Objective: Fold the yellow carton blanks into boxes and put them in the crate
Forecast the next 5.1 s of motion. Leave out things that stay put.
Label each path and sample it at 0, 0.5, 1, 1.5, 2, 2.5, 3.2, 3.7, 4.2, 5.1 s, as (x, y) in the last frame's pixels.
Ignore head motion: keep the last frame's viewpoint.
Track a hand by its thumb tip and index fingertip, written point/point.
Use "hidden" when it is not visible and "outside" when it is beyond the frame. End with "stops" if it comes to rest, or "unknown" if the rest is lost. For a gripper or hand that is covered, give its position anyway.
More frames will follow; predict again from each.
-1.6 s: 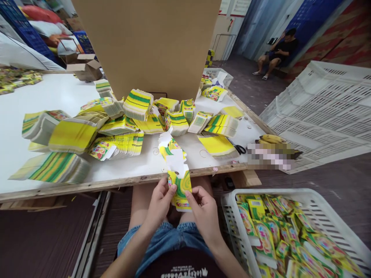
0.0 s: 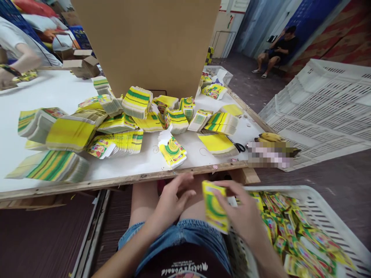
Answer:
yellow carton: (215, 206) (260, 204) (260, 204) (260, 204) (260, 204) (260, 204) hidden hidden hidden hidden
yellow carton: (172, 151) (185, 159) (190, 192) (194, 196) (198, 215) (192, 209) (257, 203) (259, 206) stops
yellow carton: hidden hidden (175, 149) (175, 149) (175, 149) (175, 149) (176, 150) (202, 176) (191, 199) (198, 220)
left hand: (193, 188)/(190, 171) (177, 180)/(185, 174) (183, 185)/(193, 181) (187, 195)/(180, 175) (193, 209)/(191, 186) (191, 203)/(192, 186) (185, 170)/(182, 156) (187, 204)/(193, 195) (183, 203)/(193, 184) (189, 195)/(200, 194)
right hand: (218, 189)/(216, 185) (203, 172)/(198, 174) (194, 191)/(193, 188) (197, 196)/(198, 180) (205, 193)/(199, 185) (194, 197)/(194, 188) (239, 192)/(239, 189) (205, 181)/(201, 179) (196, 194)/(195, 193) (197, 196)/(195, 189)

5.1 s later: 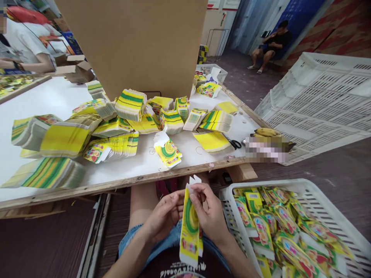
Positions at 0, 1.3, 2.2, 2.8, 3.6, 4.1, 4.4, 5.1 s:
yellow carton: (191, 220) (186, 211) (187, 211) (185, 208) (241, 201) (252, 202) stops
yellow carton: (168, 151) (168, 151) (168, 151) (168, 151) (167, 152) (168, 153) (185, 167) (179, 186)
left hand: (183, 196)/(194, 194) (185, 207)/(183, 185) (186, 202)/(179, 181) (185, 202)/(184, 183) (174, 167)/(175, 160) (167, 170)/(176, 163) (178, 191)/(188, 182) (175, 188)/(182, 176)
right hand: (192, 196)/(189, 189) (195, 196)/(190, 193) (194, 192)/(190, 183) (190, 194)/(187, 183) (232, 195)/(230, 193) (189, 173)/(186, 176) (194, 175)/(196, 169) (185, 190)/(184, 186)

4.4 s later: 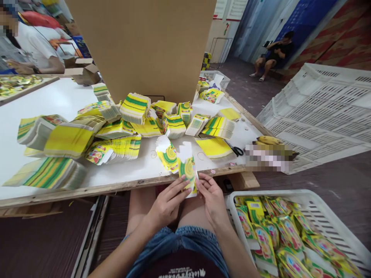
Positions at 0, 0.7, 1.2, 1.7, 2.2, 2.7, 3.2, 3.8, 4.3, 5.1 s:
yellow carton: (187, 173) (181, 193) (180, 191) (184, 217) (182, 208) (186, 212) (249, 208) (256, 214) stops
yellow carton: (168, 156) (168, 156) (168, 156) (168, 156) (168, 156) (168, 156) (169, 158) (184, 186) (181, 203) (184, 208)
left hand: (178, 197)/(190, 188) (177, 194)/(183, 182) (178, 191)/(170, 177) (181, 212)/(179, 196) (181, 205)/(183, 187) (186, 206)/(184, 188) (177, 174)/(177, 162) (175, 195)/(173, 177) (173, 204)/(182, 186) (179, 203)/(175, 184)
right hand: (196, 181)/(198, 175) (186, 197)/(185, 192) (184, 200)/(186, 201) (190, 198)/(187, 199) (190, 198)/(187, 187) (191, 193)/(188, 188) (238, 197)/(237, 196) (193, 190)/(195, 187) (188, 196)/(187, 195) (189, 202)/(189, 185)

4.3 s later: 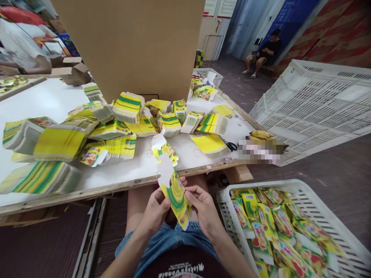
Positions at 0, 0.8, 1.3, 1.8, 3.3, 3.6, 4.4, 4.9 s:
yellow carton: (177, 197) (180, 201) (180, 218) (180, 207) (190, 213) (251, 208) hidden hidden
yellow carton: (165, 152) (165, 152) (165, 152) (165, 152) (165, 152) (165, 155) (190, 176) (187, 194)
left hand: (170, 200)/(179, 183) (177, 199)/(172, 181) (180, 209)/(178, 185) (180, 203)/(181, 187) (190, 203)/(190, 188) (173, 172)/(170, 156) (182, 205)/(192, 197) (179, 192)/(187, 180)
right hand: (185, 192)/(184, 191) (186, 197)/(185, 181) (193, 191)/(190, 186) (185, 202)/(186, 187) (195, 190)/(194, 190) (248, 187)/(248, 180) (197, 181)/(194, 177) (190, 194)/(190, 190)

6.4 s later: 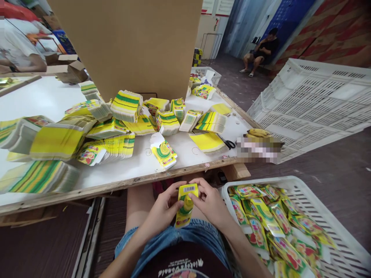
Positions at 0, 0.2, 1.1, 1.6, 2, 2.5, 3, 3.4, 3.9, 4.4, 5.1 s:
yellow carton: (164, 153) (164, 153) (169, 155) (184, 190) (181, 187) (186, 198) (188, 211) (189, 208) (188, 202) (204, 201) hidden
yellow carton: hidden hidden hidden (164, 152) (164, 152) (164, 152) (164, 152) (164, 152) (164, 152) (164, 152) (193, 173)
left hand: (187, 202)/(187, 182) (186, 200)/(185, 181) (169, 177)/(176, 170) (179, 188)/(187, 178) (182, 185)/(184, 181) (185, 199)/(181, 180) (187, 207)/(181, 178) (187, 202)/(186, 182) (189, 199)/(188, 181) (193, 193)/(192, 178) (184, 201)/(195, 192)
right hand: (189, 195)/(187, 184) (189, 192)/(185, 181) (200, 178)/(195, 178) (192, 189)/(191, 186) (188, 192)/(187, 195) (195, 193)/(193, 178) (196, 189)/(194, 193) (199, 190)/(193, 186) (192, 192)/(190, 184) (213, 186)/(207, 182) (201, 179)/(198, 177)

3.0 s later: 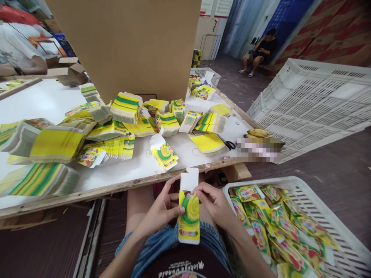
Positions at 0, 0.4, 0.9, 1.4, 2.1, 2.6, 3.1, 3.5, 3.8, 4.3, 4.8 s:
yellow carton: (189, 213) (189, 210) (189, 204) (205, 203) hidden hidden hidden hidden hidden hidden hidden
yellow carton: (165, 154) (165, 154) (165, 154) (165, 154) (193, 175) (182, 198) (182, 192) (185, 195) (186, 209) (185, 203) (186, 204)
left hand: (187, 209)/(182, 179) (188, 204)/(186, 183) (189, 201)/(188, 183) (193, 194)/(192, 179) (185, 203)/(195, 194) (181, 206)/(191, 178) (182, 190)/(186, 183) (182, 194)/(174, 174) (184, 205)/(182, 189) (184, 200)/(184, 184) (186, 200)/(186, 181)
right hand: (196, 191)/(195, 194) (200, 191)/(193, 187) (193, 194)/(191, 185) (213, 188)/(208, 184) (202, 181)/(199, 178) (193, 193)/(192, 191) (189, 195)/(189, 194) (190, 194)/(195, 177) (194, 194)/(192, 190) (197, 189)/(190, 185) (189, 194)/(189, 182)

